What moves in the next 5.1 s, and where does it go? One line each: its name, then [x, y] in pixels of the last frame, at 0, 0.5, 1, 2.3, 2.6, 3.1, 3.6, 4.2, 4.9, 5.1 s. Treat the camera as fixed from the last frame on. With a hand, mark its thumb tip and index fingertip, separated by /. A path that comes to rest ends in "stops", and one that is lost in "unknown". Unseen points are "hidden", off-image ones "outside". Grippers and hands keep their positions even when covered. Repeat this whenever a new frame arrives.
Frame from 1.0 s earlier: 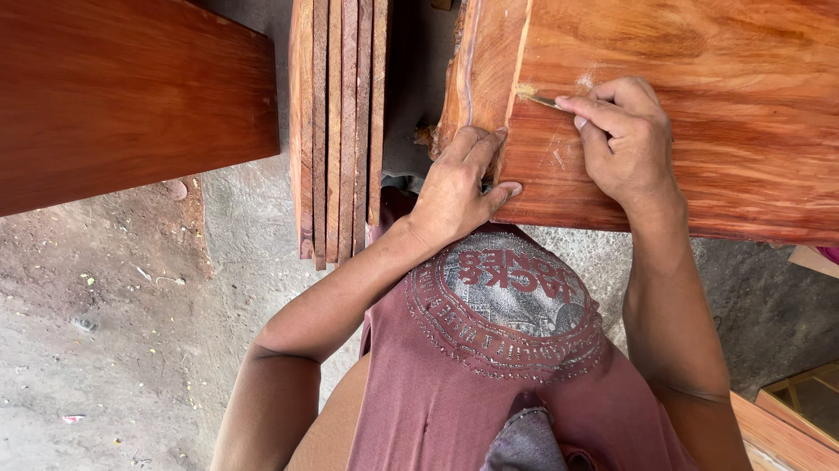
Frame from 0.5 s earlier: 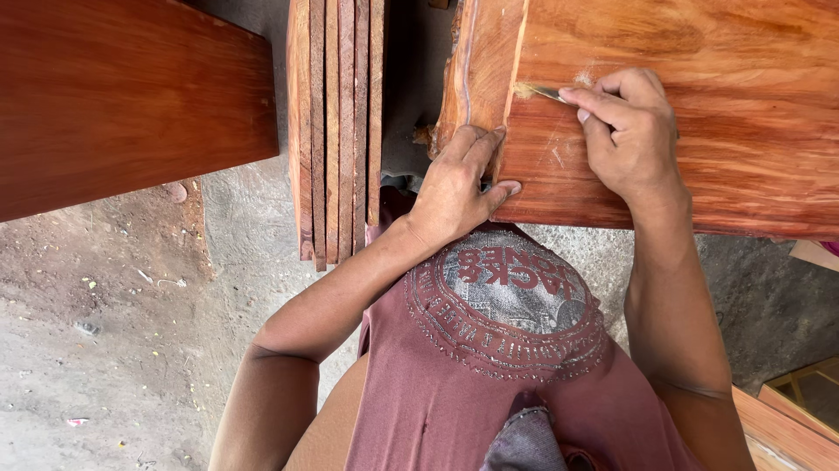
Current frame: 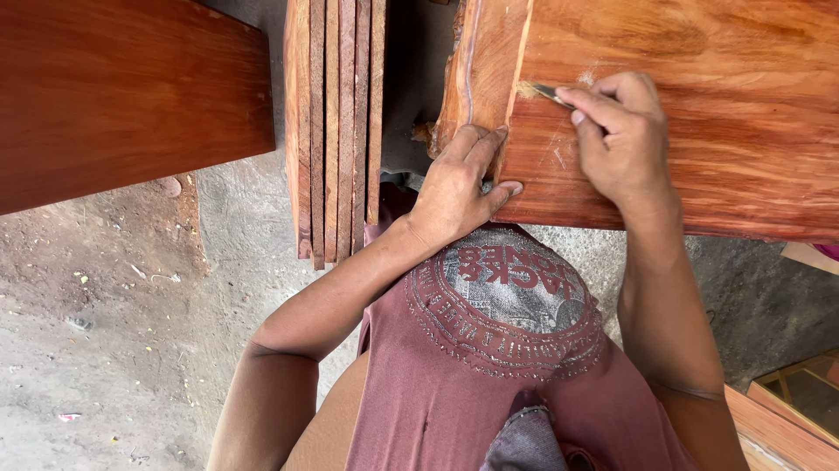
small metal putty knife: [558, 97] [548, 129] [624, 19] [568, 68] [557, 87] [576, 78] [554, 100] [567, 94] [578, 142] [594, 164]
left hand: [516, 192]/[502, 126] [518, 191]/[505, 127] [523, 187]/[511, 123] [519, 189]/[508, 121] [514, 189]/[502, 122] [513, 188]/[500, 122] [512, 188]/[498, 122] [503, 177]/[491, 116] [494, 165]/[478, 114] [488, 179]/[466, 142]
right hand: [575, 111]/[560, 99] [578, 129]/[558, 119] [564, 57]/[571, 57] [588, 68]/[570, 61] [574, 92]/[557, 85] [583, 84]/[568, 76] [568, 109]/[552, 96] [589, 106]/[578, 89] [591, 154]/[587, 132] [608, 178]/[604, 157]

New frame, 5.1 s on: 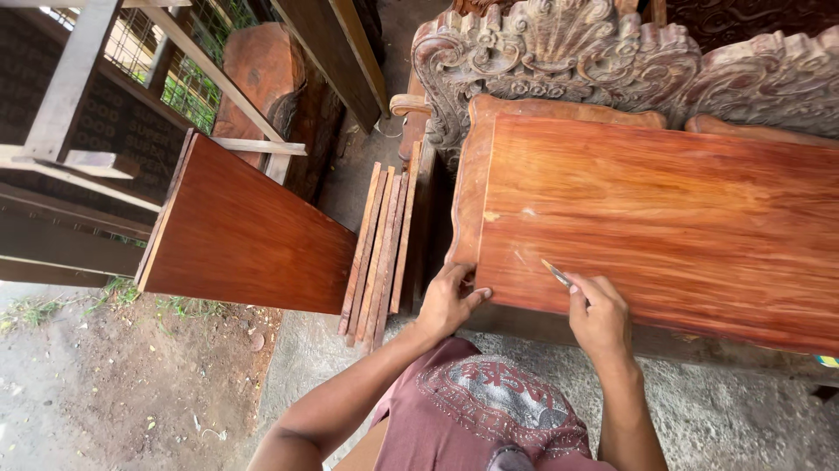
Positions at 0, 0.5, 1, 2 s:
small metal putty knife: [564, 279] [622, 358] [678, 388] [609, 345]
long reddish-orange wooden board with filler patch: [669, 229] [705, 241] [732, 248] [664, 238]
left hand: [489, 291]/[472, 267] [486, 276]/[488, 283] [495, 293]/[495, 297] [512, 302]/[519, 295]
right hand: [577, 288]/[570, 273] [634, 367]/[627, 351] [690, 401]/[685, 382] [608, 358]/[614, 344]

